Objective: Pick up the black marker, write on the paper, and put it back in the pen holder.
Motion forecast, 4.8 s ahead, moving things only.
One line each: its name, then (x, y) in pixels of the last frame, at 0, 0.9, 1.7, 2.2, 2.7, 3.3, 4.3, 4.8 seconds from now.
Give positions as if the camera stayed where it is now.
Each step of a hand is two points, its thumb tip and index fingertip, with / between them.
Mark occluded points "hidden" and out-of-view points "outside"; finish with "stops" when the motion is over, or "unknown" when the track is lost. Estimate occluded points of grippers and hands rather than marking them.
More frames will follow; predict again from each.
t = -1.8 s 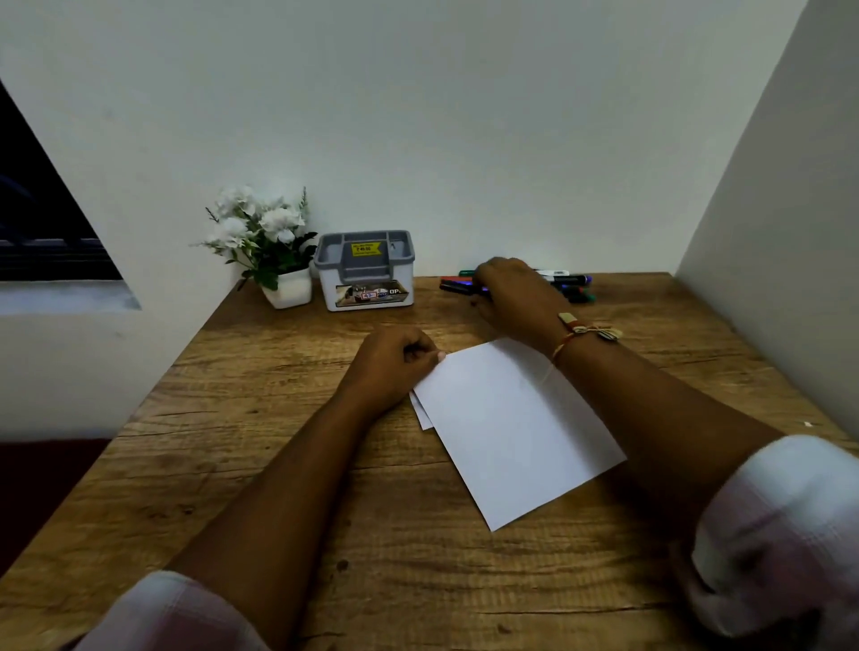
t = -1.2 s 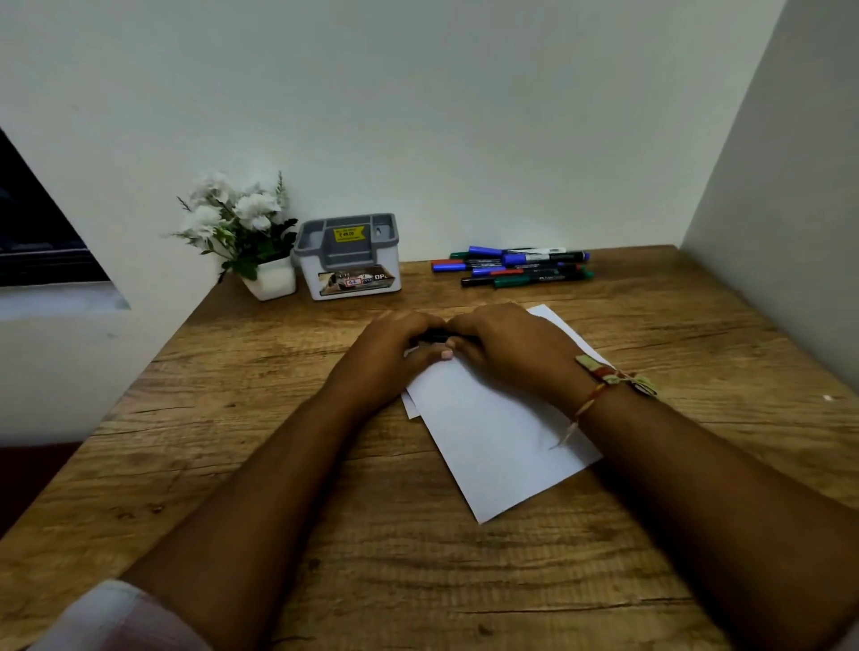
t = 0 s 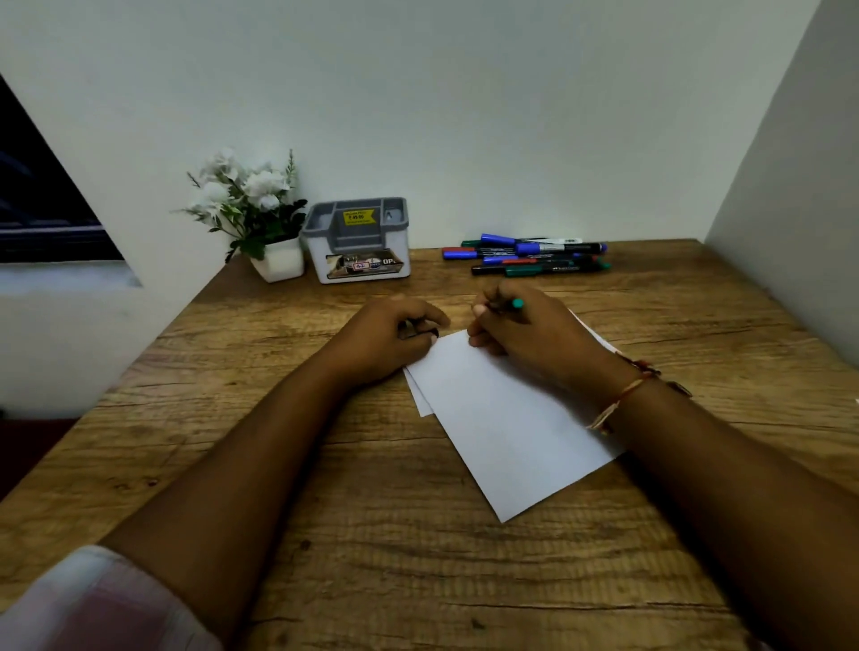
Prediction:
black marker with green end: (502, 307) (490, 309) (491, 307) (496, 305) (497, 304) (502, 303) (508, 299) (522, 275)
left hand: (431, 337)/(450, 323) (424, 346)/(444, 337) (426, 346)/(445, 335) (425, 347)/(445, 336) (423, 346)/(443, 337) (426, 346)/(444, 335) (423, 348)/(444, 336) (418, 293)/(433, 279)
right hand: (479, 304)/(479, 310) (448, 334)/(445, 333) (439, 326)/(449, 336) (442, 326)/(451, 332) (449, 325)/(458, 338) (461, 325)/(462, 332) (464, 322)/(467, 326) (484, 267)/(472, 271)

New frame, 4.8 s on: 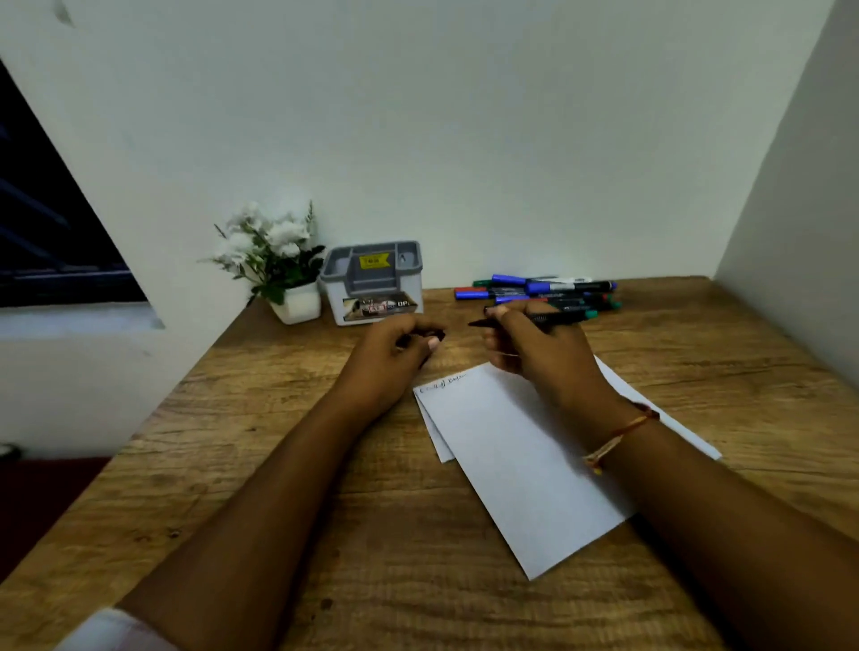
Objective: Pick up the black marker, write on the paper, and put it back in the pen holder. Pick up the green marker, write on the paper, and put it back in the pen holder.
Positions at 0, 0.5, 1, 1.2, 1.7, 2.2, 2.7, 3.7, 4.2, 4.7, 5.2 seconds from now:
black marker with green end: (537, 318) (522, 328) (531, 320) (529, 323) (508, 334) (475, 300) (386, 249) (399, 254) stops
green-capped marker: (588, 305) (588, 305) (588, 305) (588, 305) (588, 305) (588, 305) (588, 305) (588, 305) (545, 315) (494, 299) (505, 340)
left hand: (435, 336)/(449, 323) (412, 310)/(412, 304) (451, 341)/(441, 293) (456, 342)/(445, 295) (469, 358)/(462, 317) (450, 331)/(430, 309) (379, 242)/(364, 217) (450, 350)/(446, 337) (461, 351)/(454, 341) (466, 305)/(459, 291) (466, 306)/(484, 310)
right hand: (499, 311)/(487, 315) (499, 317)/(476, 315) (512, 307)/(493, 302) (510, 307)/(490, 310) (484, 326)/(487, 339) (500, 294)/(493, 306) (495, 313)/(497, 311) (565, 321)/(562, 321) (550, 312)/(555, 305) (493, 304)/(487, 293) (488, 335)/(467, 325)

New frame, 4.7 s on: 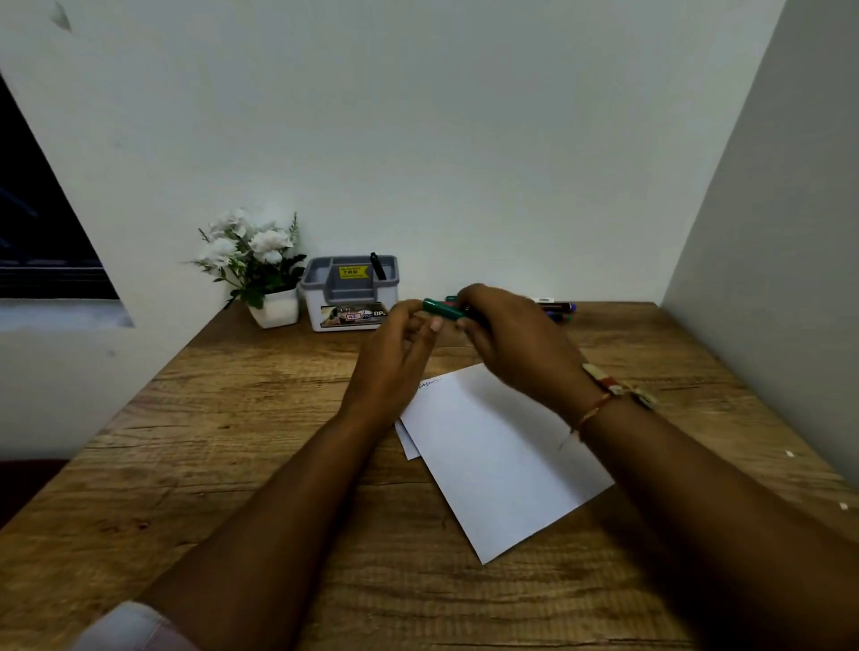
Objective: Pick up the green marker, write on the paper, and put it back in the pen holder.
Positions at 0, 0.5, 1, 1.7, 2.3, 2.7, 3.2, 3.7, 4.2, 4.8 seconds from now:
green-capped marker: (463, 314) (477, 353) (499, 308) (496, 366) (493, 366) (493, 365) (495, 364) (496, 364) stops
left hand: (438, 318)/(432, 306) (438, 319)/(454, 324) (427, 353)/(437, 354) (432, 388)/(447, 383) stops
right hand: (462, 319)/(457, 309) (456, 346)/(438, 336) (494, 328)/(486, 331) (463, 381)/(457, 386) (459, 383)/(458, 391) (460, 382)/(459, 389) (463, 380)/(463, 387) (464, 380)/(464, 387) (469, 382)/(469, 389) (471, 378)/(470, 389)

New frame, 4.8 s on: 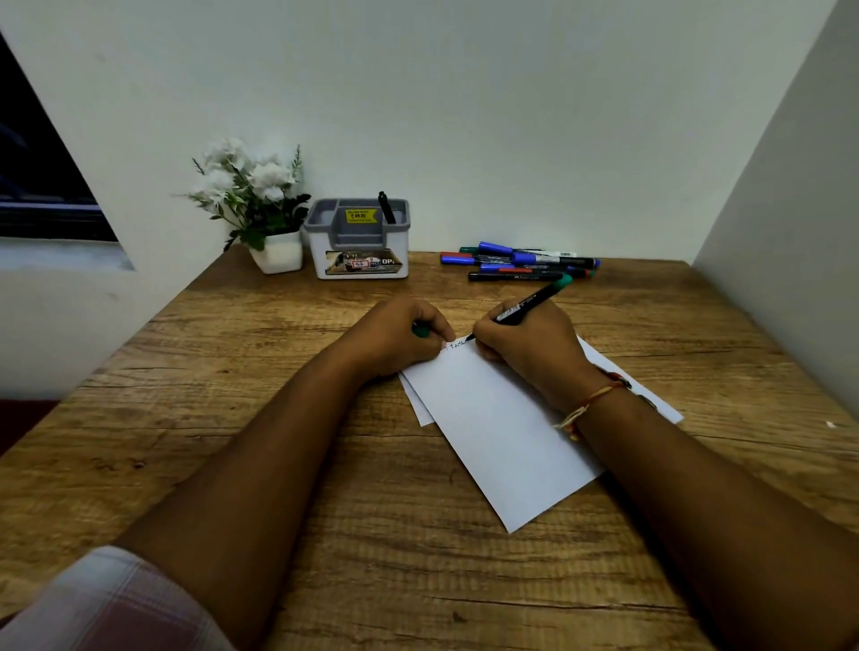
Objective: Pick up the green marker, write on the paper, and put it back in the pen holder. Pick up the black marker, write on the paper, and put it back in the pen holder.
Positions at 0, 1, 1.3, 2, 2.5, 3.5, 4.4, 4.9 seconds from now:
green-capped marker: (522, 307) (527, 306) (534, 301) (525, 282) (489, 304) (478, 298) (317, 225) (332, 230)
left hand: (439, 340)/(458, 336) (440, 340)/(457, 337) (443, 337)/(459, 331) (400, 254)/(414, 261) (404, 259)/(424, 276) (417, 253)/(440, 266) (301, 211)/(286, 208) (328, 239)/(308, 217)
right hand: (484, 331)/(484, 343) (486, 323)/(487, 328) (496, 311)/(492, 318) (501, 262)/(482, 258) (477, 296)/(455, 279) (458, 302)/(460, 284) (462, 311)/(469, 290) (463, 315)/(470, 297)

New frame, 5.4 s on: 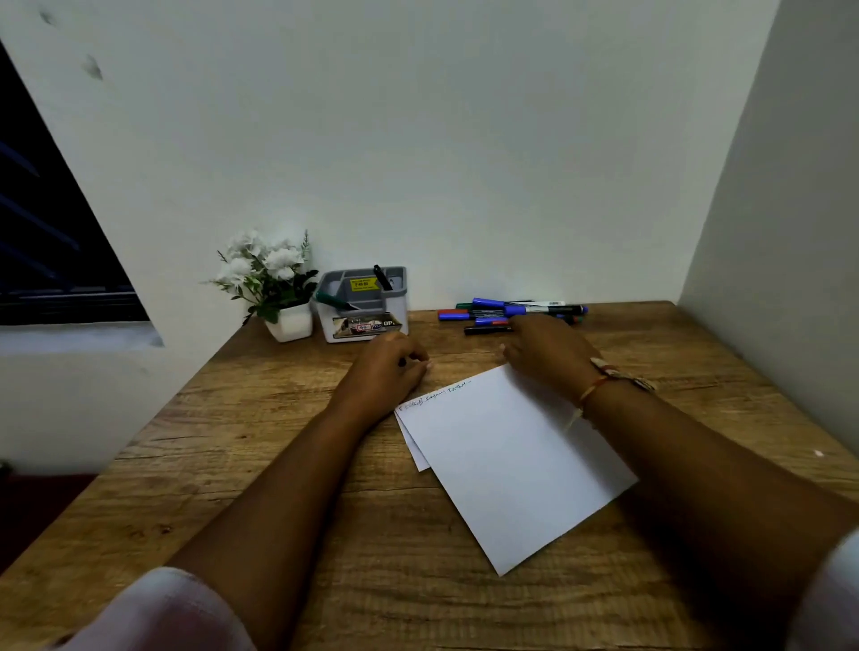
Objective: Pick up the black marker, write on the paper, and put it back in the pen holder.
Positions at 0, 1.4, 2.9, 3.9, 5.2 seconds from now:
black marker with green end: (497, 328) (480, 345) (515, 359) (519, 358) (524, 355)
left hand: (428, 362)/(429, 360) (454, 318)/(471, 325) (463, 398)/(466, 386) stops
right hand: (502, 344)/(513, 336) (465, 339)/(453, 326) (483, 378)/(481, 386) (487, 377)/(484, 389) (493, 374)/(495, 386)

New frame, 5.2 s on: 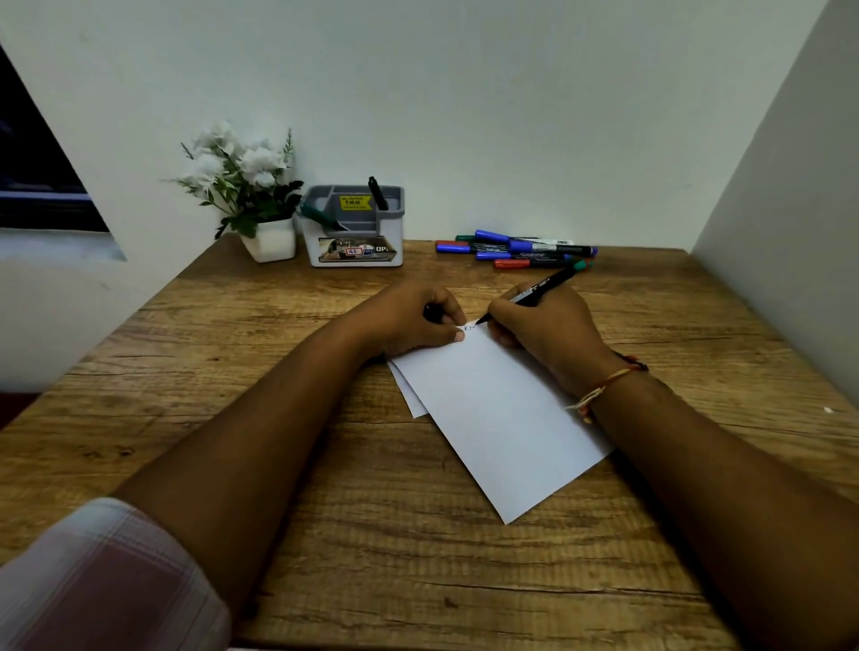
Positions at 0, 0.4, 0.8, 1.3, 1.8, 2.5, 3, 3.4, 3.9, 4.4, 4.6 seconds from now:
black marker with green end: (533, 291) (536, 291) (537, 292) (538, 291) (540, 292) (541, 289) (543, 290) (545, 288) (548, 287) (555, 274) (552, 268)
left hand: (461, 334)/(468, 323) (460, 335)/(467, 324) (460, 335)/(466, 323) (461, 334)/(467, 323) (460, 335)/(466, 323) (460, 334)/(467, 323) (460, 334)/(465, 323) (460, 335)/(464, 323) (460, 334)/(465, 323) (456, 318)/(452, 287) (446, 292)/(440, 274)
right hand: (497, 310)/(497, 324) (501, 310)/(502, 331) (503, 309)/(501, 331) (503, 307)/(496, 319) (506, 305)/(504, 328) (507, 303)/(503, 324) (511, 300)/(508, 325) (511, 300)/(507, 320) (514, 300)/(516, 317) (513, 272)/(515, 280) (514, 261)/(509, 262)

